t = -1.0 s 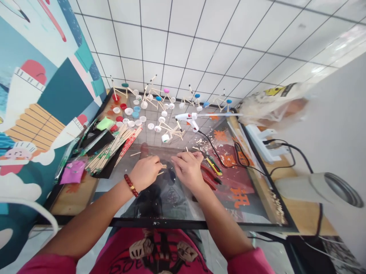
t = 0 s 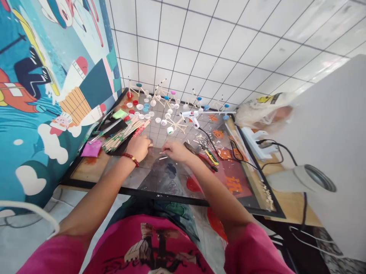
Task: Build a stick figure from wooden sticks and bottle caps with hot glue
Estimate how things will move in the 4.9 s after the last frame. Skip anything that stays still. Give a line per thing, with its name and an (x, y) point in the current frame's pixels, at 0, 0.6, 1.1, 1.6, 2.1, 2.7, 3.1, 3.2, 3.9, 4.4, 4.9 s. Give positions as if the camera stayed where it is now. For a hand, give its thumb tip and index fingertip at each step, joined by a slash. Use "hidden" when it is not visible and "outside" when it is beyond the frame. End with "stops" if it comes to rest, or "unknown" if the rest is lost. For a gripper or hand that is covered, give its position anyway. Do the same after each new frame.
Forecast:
stick figure with white bottle caps: (174, 126) (174, 126) (174, 126) (174, 126) (174, 126) (175, 121) (174, 121) (175, 123) (173, 133) (172, 133) (169, 136)
short wooden stick piece: hidden hidden hidden hidden hidden hidden hidden (199, 135) (191, 138) (187, 141) (179, 147)
left hand: (146, 146)/(148, 150) (150, 142)/(150, 143) (150, 143)/(150, 144) (150, 141)/(150, 143) (153, 142)/(150, 141) (180, 129)/(177, 114) (180, 125)/(178, 124) (179, 126)/(177, 125) (180, 136)/(178, 134) (177, 135)/(174, 136) (177, 144)/(174, 141)
right hand: (166, 151)/(162, 153) (168, 159)/(164, 159) (168, 157)/(167, 158) (169, 158)/(168, 159) (190, 144)/(190, 144) (198, 140)/(196, 139) (199, 138)/(195, 137) (199, 137)/(194, 136) (193, 137)/(190, 141) (189, 139)/(186, 143) (180, 146)/(177, 147)

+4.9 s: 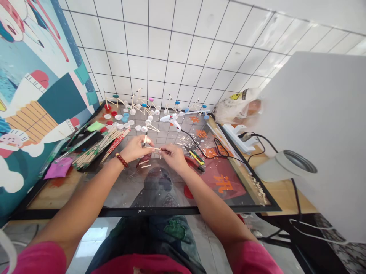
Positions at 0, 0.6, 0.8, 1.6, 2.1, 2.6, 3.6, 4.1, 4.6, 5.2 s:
left hand: (155, 149)/(153, 147) (156, 149)/(153, 145) (149, 151)/(146, 138) (152, 155)/(152, 154) (152, 153)/(153, 153) (153, 152)/(154, 151) (140, 148)/(139, 133) (146, 150)/(145, 143) (145, 150)/(142, 142) (141, 156)/(140, 135)
right hand: (160, 151)/(157, 152) (159, 152)/(157, 154) (159, 153)/(157, 155) (155, 156)/(152, 157) (155, 156)/(152, 158) (155, 155)/(154, 159) (155, 155)/(153, 153) (157, 152)/(155, 149) (179, 136)/(175, 139) (167, 146)/(165, 146)

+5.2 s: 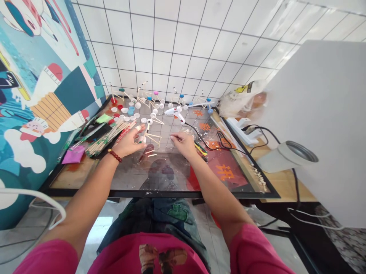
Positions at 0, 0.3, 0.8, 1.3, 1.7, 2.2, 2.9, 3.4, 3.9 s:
white hot glue gun: (175, 111) (175, 111) (175, 111) (175, 111) (175, 111) (175, 111) (174, 110) (183, 125) (184, 128)
right hand: (172, 137)/(170, 136) (161, 142)/(159, 142) (161, 139)/(159, 140) (162, 142)/(160, 143) (164, 142)/(162, 144) (193, 144)/(192, 139) (175, 117)/(176, 116) (186, 130)/(186, 126) (186, 132)/(186, 130)

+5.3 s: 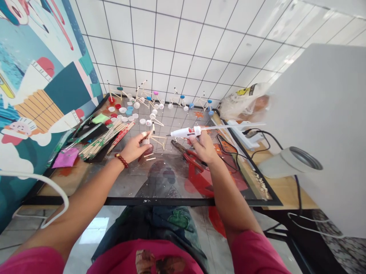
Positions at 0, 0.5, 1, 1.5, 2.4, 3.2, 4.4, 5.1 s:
stick figure with white bottle caps: (152, 137) (152, 138) (152, 137) (152, 137) (154, 143) (154, 144) (148, 133) (151, 136)
left hand: (153, 145)/(151, 133) (152, 146)/(151, 133) (152, 146)/(151, 133) (153, 146)/(152, 134) (147, 142)/(157, 139) (148, 143)/(159, 141) (154, 143)/(148, 134) (156, 144)/(151, 137)

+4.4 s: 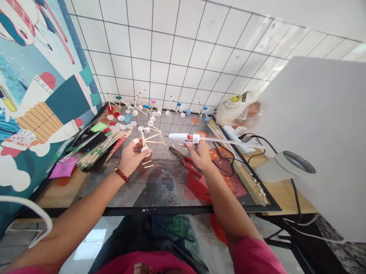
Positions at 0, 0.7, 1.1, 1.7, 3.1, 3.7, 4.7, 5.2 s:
white hot glue gun: (186, 138) (183, 139) (183, 138) (183, 139) (183, 139) (194, 131) (181, 123) (180, 123)
right hand: (187, 143)/(188, 138) (183, 145)/(185, 138) (184, 144)/(186, 137) (184, 144)/(186, 138) (185, 143)/(186, 138) (193, 137)/(195, 131) (185, 132)/(187, 126) (184, 166)/(183, 162)

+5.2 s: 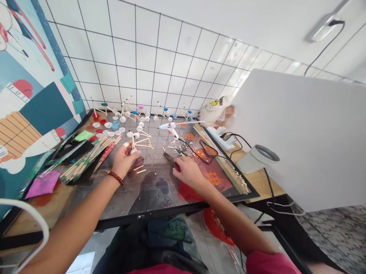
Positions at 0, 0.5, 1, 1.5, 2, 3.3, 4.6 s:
stick figure with white bottle caps: (136, 144) (136, 144) (137, 145) (134, 145) (130, 141) (117, 137) (130, 141)
red-handled pliers: (173, 161) (179, 161) (179, 163) (198, 172) stops
left hand: (142, 152)/(135, 144) (141, 153)/(135, 145) (141, 153)/(136, 144) (140, 151)/(134, 143) (137, 148)/(131, 141) (126, 141)/(119, 138) (136, 149)/(130, 140)
right hand: (175, 168)/(174, 164) (178, 151)/(176, 151) (166, 149)/(165, 149) (158, 169)/(157, 163) (150, 166)/(149, 153) (150, 150)/(152, 145) (152, 167)/(147, 170)

